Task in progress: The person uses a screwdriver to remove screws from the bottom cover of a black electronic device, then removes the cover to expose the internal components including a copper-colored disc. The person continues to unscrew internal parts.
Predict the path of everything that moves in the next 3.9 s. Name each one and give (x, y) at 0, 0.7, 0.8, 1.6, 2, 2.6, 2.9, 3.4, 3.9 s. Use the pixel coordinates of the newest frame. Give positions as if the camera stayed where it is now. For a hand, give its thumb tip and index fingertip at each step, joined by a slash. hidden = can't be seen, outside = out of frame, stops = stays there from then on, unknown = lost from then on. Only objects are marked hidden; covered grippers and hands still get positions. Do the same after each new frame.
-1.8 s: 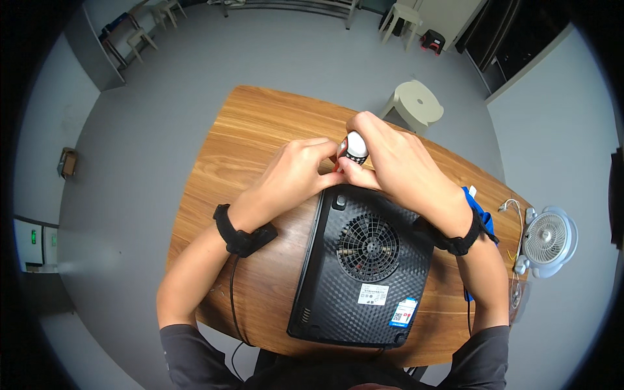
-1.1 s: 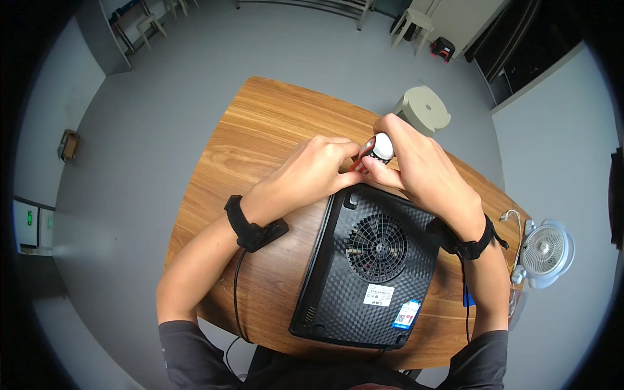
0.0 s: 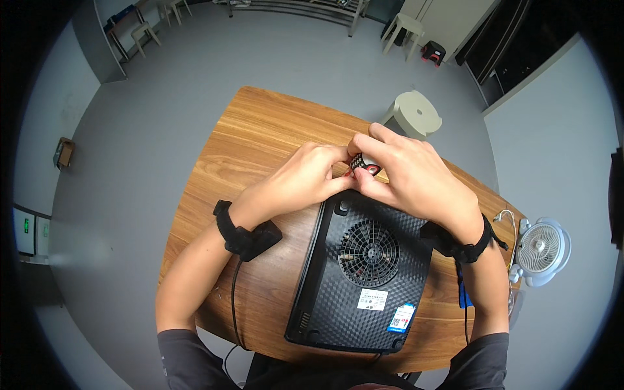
screwdriver with red, white and black handle: (363, 166) (359, 158) (359, 164) (358, 156) (357, 162) (356, 156) (356, 157) (353, 155) (347, 167)
right hand: (351, 174)/(367, 154) (354, 168)/(370, 148) (349, 171)/(365, 147) (349, 174)/(369, 145) (352, 173)/(362, 145) (352, 169)/(366, 141) (349, 169)/(366, 139) (348, 169)/(365, 140) (341, 175)/(357, 151)

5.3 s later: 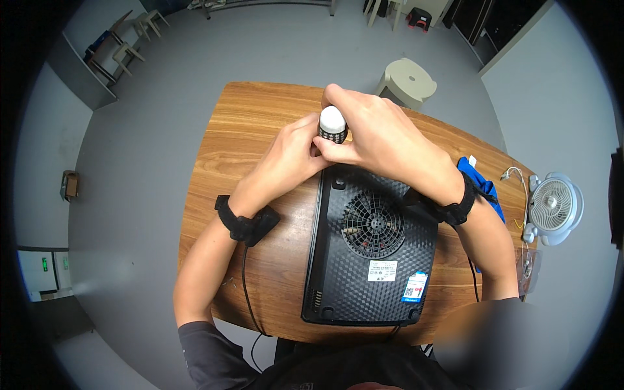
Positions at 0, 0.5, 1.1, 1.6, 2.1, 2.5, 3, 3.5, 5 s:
screwdriver with red, white and black handle: (331, 129) (333, 129) (336, 125) (335, 121) (339, 115) (351, 119) (373, 126) (374, 128) (471, 269)
left hand: (330, 150)/(329, 128) (333, 152)/(330, 132) (331, 150)/(328, 138) (331, 146)/(328, 131) (326, 152)/(323, 138) (324, 156)/(321, 157) (323, 163)/(319, 162) (322, 161)/(317, 164) (220, 252)/(213, 243)
right hand: (321, 142)/(337, 109) (326, 142)/(343, 114) (333, 138)/(343, 108) (327, 134)/(346, 111) (332, 128)/(352, 105) (344, 129)/(361, 107) (364, 134)/(380, 114) (364, 139)/(383, 117) (465, 233)/(483, 208)

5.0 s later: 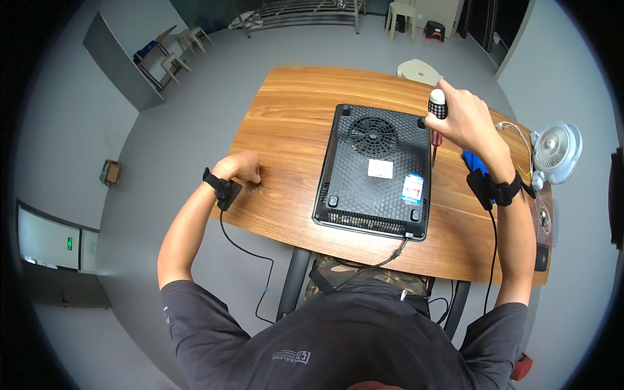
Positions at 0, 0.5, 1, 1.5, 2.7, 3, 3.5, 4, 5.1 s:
screwdriver with red, white and black handle: (437, 127) (481, 187) (468, 199) (463, 195) (473, 209) stops
left hand: (254, 180)/(250, 175) (257, 178)/(252, 174) (304, 149)/(298, 144) (356, 174)/(348, 140) (354, 186)/(354, 154) (350, 191)/(341, 157) (340, 183)/(343, 157) (339, 183)/(341, 157) (428, 158)/(385, 98)
right hand: (432, 114)/(444, 99) (465, 150)/(477, 141) (452, 163)/(466, 158) (444, 163)/(460, 154) (412, 126)/(415, 116) (412, 125)/(416, 114) (411, 123)/(414, 114) (411, 118)/(415, 109) (390, 75)/(404, 71)

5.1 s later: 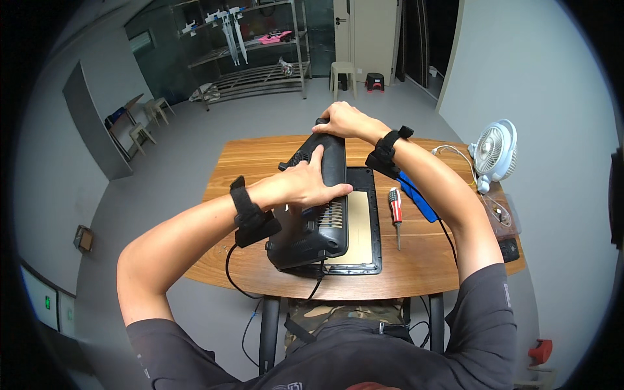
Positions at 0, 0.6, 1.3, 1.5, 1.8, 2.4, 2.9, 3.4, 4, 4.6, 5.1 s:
black induction cooker base with copper coil: (308, 207) (287, 197) (248, 191) (243, 196) (242, 195) (256, 185) (326, 207) (328, 215) stops
left hand: (350, 192)/(311, 152) (310, 171)/(285, 138) (233, 169)/(224, 155) (217, 179)/(213, 158) (210, 177)/(212, 152) (202, 175)/(206, 151) (271, 215)/(275, 192) (276, 224)/(277, 204) (273, 225)/(276, 208) (276, 220)/(273, 199) (275, 204)/(272, 190)
right hand: (314, 132)/(328, 126) (286, 117)/(289, 112) (279, 200)/(285, 197) (276, 204)/(282, 199) (277, 205)/(285, 195) (299, 182)/(304, 187) (370, 193)/(376, 205) (368, 203)/(375, 210) (391, 183)/(396, 185) (406, 197)/(412, 175) (388, 194)/(400, 188)

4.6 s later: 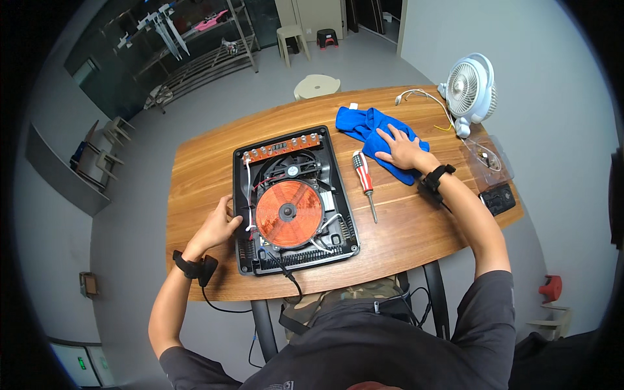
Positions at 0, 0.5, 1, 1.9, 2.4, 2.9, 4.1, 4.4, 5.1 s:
screwdriver with red, white and black handle: (365, 180) (364, 180) (364, 178) (290, 180) (295, 177) (316, 170) (308, 158) (302, 156) (312, 159)
left hand: (240, 218)/(232, 195) (234, 202)/(227, 188) (265, 224)/(263, 209) (272, 232)/(279, 210) (272, 231)/(279, 212) stops
right hand: (377, 156)/(379, 130) (355, 158)/(367, 148) (356, 160)/(367, 144) (295, 160)/(295, 132) (291, 151)/(306, 132) (292, 147)/(301, 137) (286, 154)/(288, 147) (279, 151)/(280, 135) (298, 159)/(293, 142)

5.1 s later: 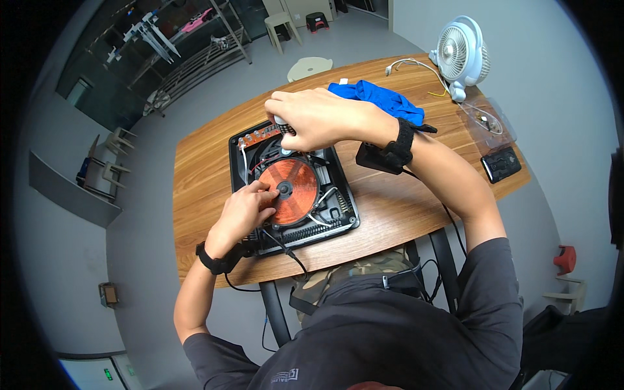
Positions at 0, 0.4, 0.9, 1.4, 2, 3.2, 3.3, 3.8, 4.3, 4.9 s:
screwdriver with red, white and black handle: (287, 129) (281, 127) (279, 128) (288, 132) (289, 127) (295, 124) (295, 125) (297, 124) (296, 118) (258, 147)
left hand: (271, 212)/(276, 194) (272, 212)/(276, 194) (272, 212)/(275, 194) (273, 211)/(275, 194) (274, 205)/(272, 194) (304, 165)/(301, 155) (304, 165)/(302, 156) (303, 164)/(301, 157) (303, 160)/(299, 153) (212, 219)/(211, 221)
right hand: (285, 136)/(279, 120) (265, 137)/(272, 122) (278, 137)/(280, 123) (275, 134)/(279, 124) (283, 134)/(278, 114) (289, 128)/(289, 104) (288, 129)/(288, 106) (286, 127)/(288, 106) (284, 122)/(286, 98) (251, 148)/(251, 127)

